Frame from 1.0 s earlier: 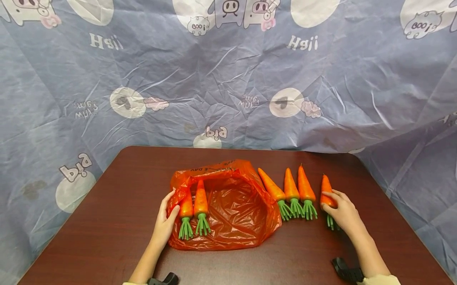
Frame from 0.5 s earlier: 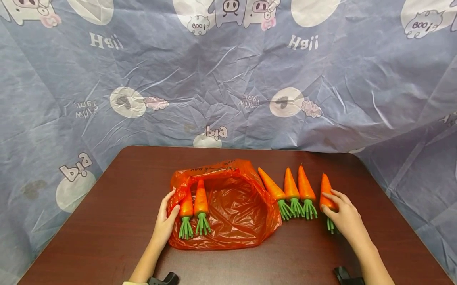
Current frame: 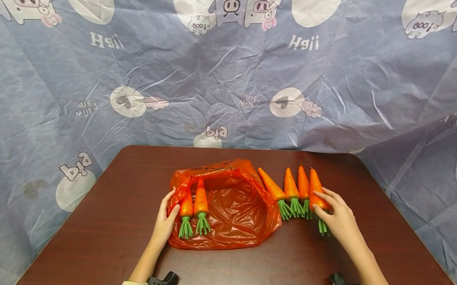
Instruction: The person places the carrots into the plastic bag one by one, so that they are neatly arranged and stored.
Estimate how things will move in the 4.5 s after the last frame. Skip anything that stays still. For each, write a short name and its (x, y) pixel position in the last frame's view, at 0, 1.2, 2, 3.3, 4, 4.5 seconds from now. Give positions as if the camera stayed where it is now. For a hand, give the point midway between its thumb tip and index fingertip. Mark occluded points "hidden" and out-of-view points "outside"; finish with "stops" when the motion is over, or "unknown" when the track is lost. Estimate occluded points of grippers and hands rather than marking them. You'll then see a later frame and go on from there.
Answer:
orange toy carrot: (317, 198) (288, 209) (258, 221) (224, 204) (214, 203) (214, 203)
right hand: (319, 199) (291, 214) (260, 227) (223, 204) (213, 206) (212, 209)

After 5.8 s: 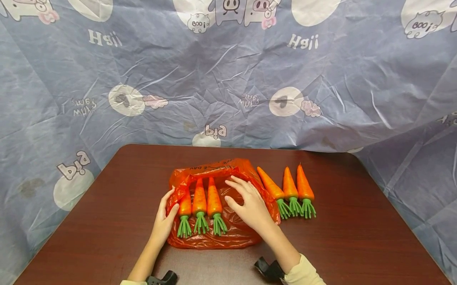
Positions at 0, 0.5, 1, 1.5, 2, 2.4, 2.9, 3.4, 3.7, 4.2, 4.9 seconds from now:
orange toy carrot: (305, 190) (305, 190) (305, 190) (305, 190) (305, 190) (306, 191) (307, 190) (309, 190) (305, 189) (296, 191) (285, 198)
right hand: (230, 190) (252, 188) (283, 188) (304, 188) (306, 190) (308, 191) (308, 190) (311, 191) (307, 190) (300, 192) (287, 202)

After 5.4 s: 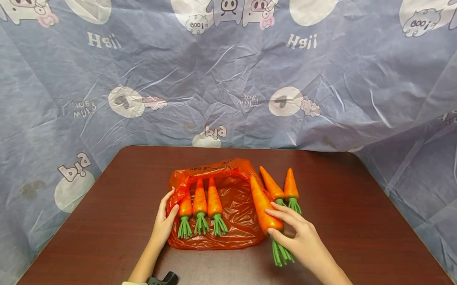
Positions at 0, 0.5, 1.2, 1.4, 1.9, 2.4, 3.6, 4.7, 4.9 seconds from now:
orange toy carrot: (268, 216) (251, 217) (236, 206) (234, 203) (229, 195) (226, 198) stops
right hand: (272, 221) (253, 222) (238, 210) (235, 204) (230, 196) (227, 199) (229, 197) (267, 188) (278, 185)

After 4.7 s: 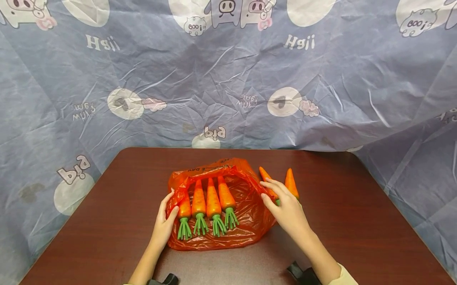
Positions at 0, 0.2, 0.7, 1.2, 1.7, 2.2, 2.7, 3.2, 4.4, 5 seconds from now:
orange toy carrot: (292, 188) (292, 188) (292, 188) (290, 190) (291, 190) (293, 190) (292, 190) (293, 189) (277, 202) (256, 222)
right hand: (266, 189) (277, 186) (292, 185) (291, 189) (293, 191) (296, 191) (295, 193) (296, 191) (282, 208) (260, 228)

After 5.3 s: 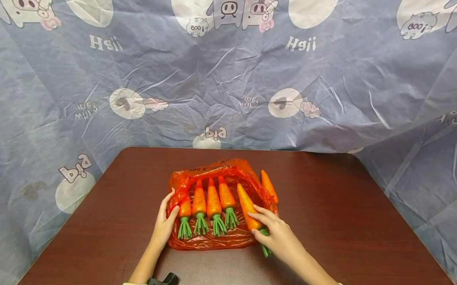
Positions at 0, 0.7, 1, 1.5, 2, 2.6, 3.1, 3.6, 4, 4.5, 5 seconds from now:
orange toy carrot: (252, 217) (242, 201) (240, 197) (238, 195) stops
orange toy carrot: (271, 192) (271, 192) (271, 192) (271, 192) (271, 192) (271, 192) (271, 192) (268, 191) (268, 191) (277, 191) (279, 187)
right hand: (256, 223) (244, 206) (242, 202) (240, 201) (240, 202) (258, 194) (279, 189) (274, 196) (273, 195) (282, 195) (285, 192)

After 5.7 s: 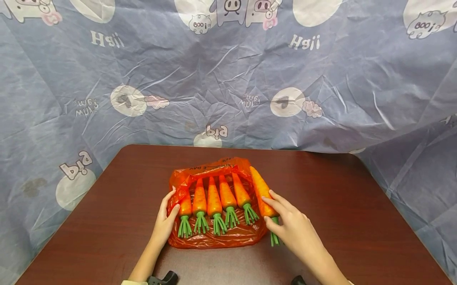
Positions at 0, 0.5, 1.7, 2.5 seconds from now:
orange toy carrot: (266, 202) (246, 214) (237, 194) (240, 192)
right hand: (269, 209) (249, 219) (239, 196) (241, 203)

